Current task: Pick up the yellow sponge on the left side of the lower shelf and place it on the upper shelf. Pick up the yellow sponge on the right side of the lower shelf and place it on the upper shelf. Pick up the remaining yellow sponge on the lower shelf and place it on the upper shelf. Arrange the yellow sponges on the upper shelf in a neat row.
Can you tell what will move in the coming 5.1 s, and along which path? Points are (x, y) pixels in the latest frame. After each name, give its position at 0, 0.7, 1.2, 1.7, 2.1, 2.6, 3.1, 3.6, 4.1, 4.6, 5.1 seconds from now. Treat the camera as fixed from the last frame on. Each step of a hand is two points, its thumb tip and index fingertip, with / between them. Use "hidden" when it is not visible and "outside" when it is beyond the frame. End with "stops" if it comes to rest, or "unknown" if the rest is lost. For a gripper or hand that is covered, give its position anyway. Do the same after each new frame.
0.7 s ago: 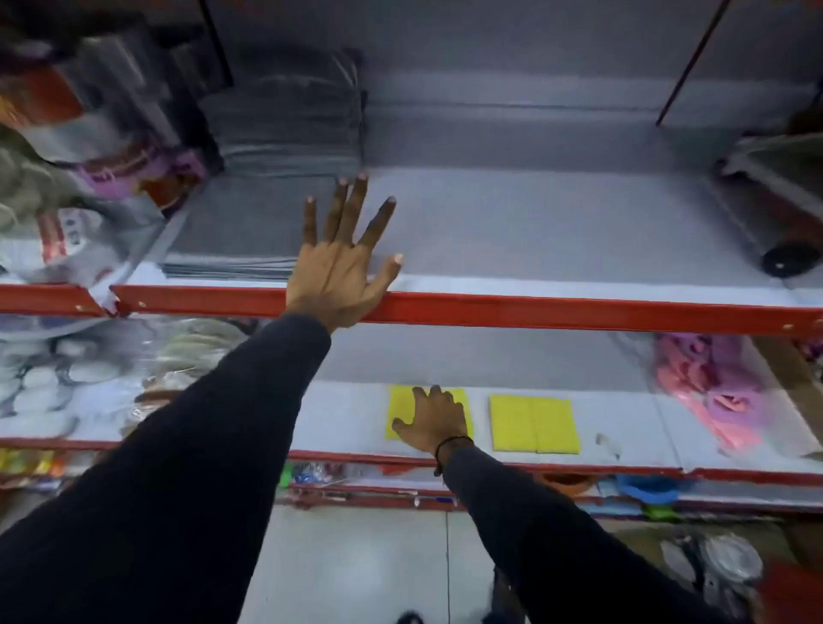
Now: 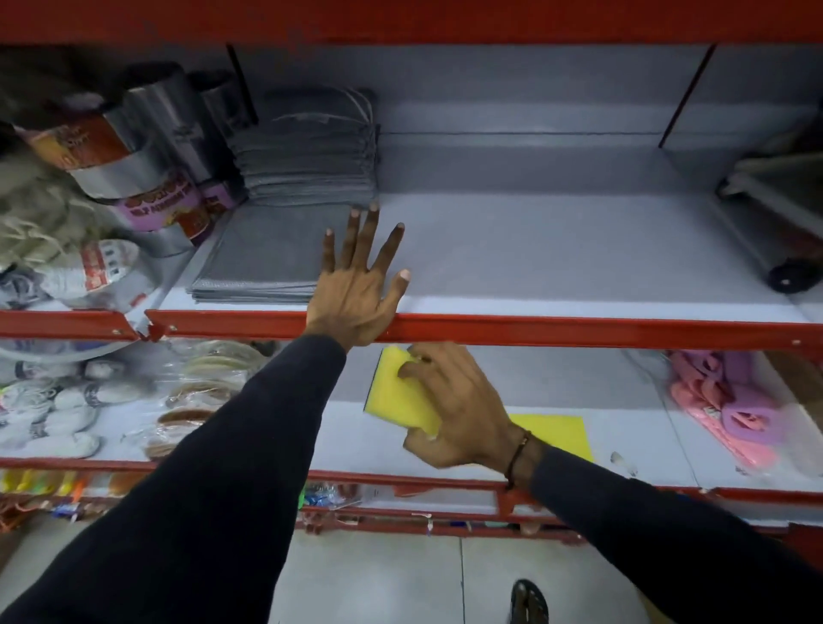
yellow sponge: (404, 391) (458, 286) stops
yellow sponge: (465, 432) (465, 432) (423, 430) (525, 254) (532, 289) stops
yellow sponge: (525, 431) (525, 431) (525, 431) (525, 431) (525, 431) (482, 440) (453, 410) (597, 290) (606, 290) stops
yellow sponge: (566, 437) (566, 437) (566, 437) (566, 437) (566, 437) (566, 437) (566, 437) (566, 437) (556, 429) (498, 395) (663, 291)
right hand: (409, 421)/(409, 362) (462, 406)/(481, 395) (423, 461)/(420, 417) (500, 277)/(536, 234) (549, 357)/(558, 368) (475, 463)/(476, 431) (446, 436)/(443, 395) (597, 276)/(613, 278) (533, 449)/(555, 423) (491, 435)/(488, 383) (639, 277)/(668, 284)

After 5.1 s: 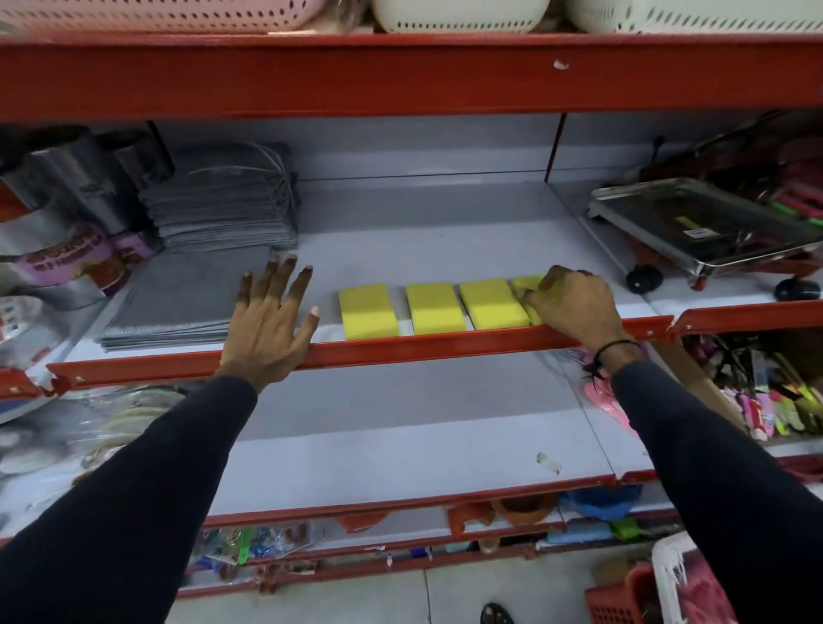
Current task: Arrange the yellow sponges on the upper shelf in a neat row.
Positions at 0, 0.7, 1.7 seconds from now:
yellow sponge: (368, 313) (370, 318) (393, 316)
yellow sponge: (435, 309) (418, 312) (447, 312)
left hand: (313, 309)/(302, 268) (367, 328)/(378, 299) (365, 323)/(406, 307)
right hand: (517, 289)/(545, 293) (413, 324)/(412, 309) (486, 313)/(466, 307)

